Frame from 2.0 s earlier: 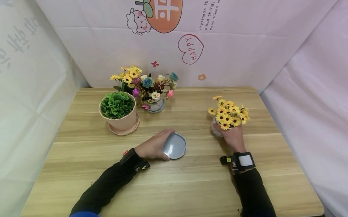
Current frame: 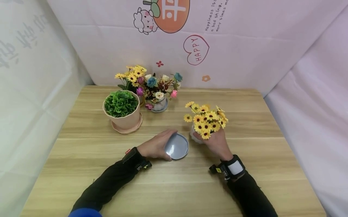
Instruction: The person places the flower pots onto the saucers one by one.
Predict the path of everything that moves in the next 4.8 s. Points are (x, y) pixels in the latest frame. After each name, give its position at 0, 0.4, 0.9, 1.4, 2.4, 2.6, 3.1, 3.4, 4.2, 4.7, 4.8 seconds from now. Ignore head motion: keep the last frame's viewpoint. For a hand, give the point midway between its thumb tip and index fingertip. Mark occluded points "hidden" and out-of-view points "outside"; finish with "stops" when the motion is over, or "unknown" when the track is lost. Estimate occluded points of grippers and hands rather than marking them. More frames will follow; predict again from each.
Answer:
small pot of yellow daisies: (204, 125) (189, 129) (178, 136) (176, 139) (176, 138) (176, 138) (177, 133) (178, 130) (183, 118) (185, 111) (185, 110)
left hand: (178, 145) (178, 144) (178, 148) (179, 149) (180, 150) (181, 150) (181, 149) (182, 143) (184, 134) (186, 124) (186, 123)
right hand: (202, 124) (187, 128) (177, 135) (173, 139) (177, 147) (178, 146) (178, 142) (179, 139) (183, 127) (186, 120) (186, 118)

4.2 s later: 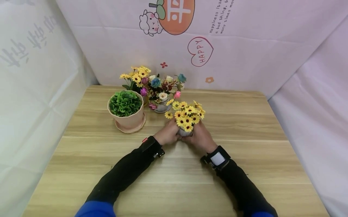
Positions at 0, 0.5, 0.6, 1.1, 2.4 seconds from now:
small pot of yellow daisies: (186, 119) (188, 112) (189, 111) (190, 106) hidden
left hand: (186, 135) (189, 125) (189, 124) (188, 120) unknown
right hand: (186, 127) (188, 121) (189, 119) (189, 114) unknown

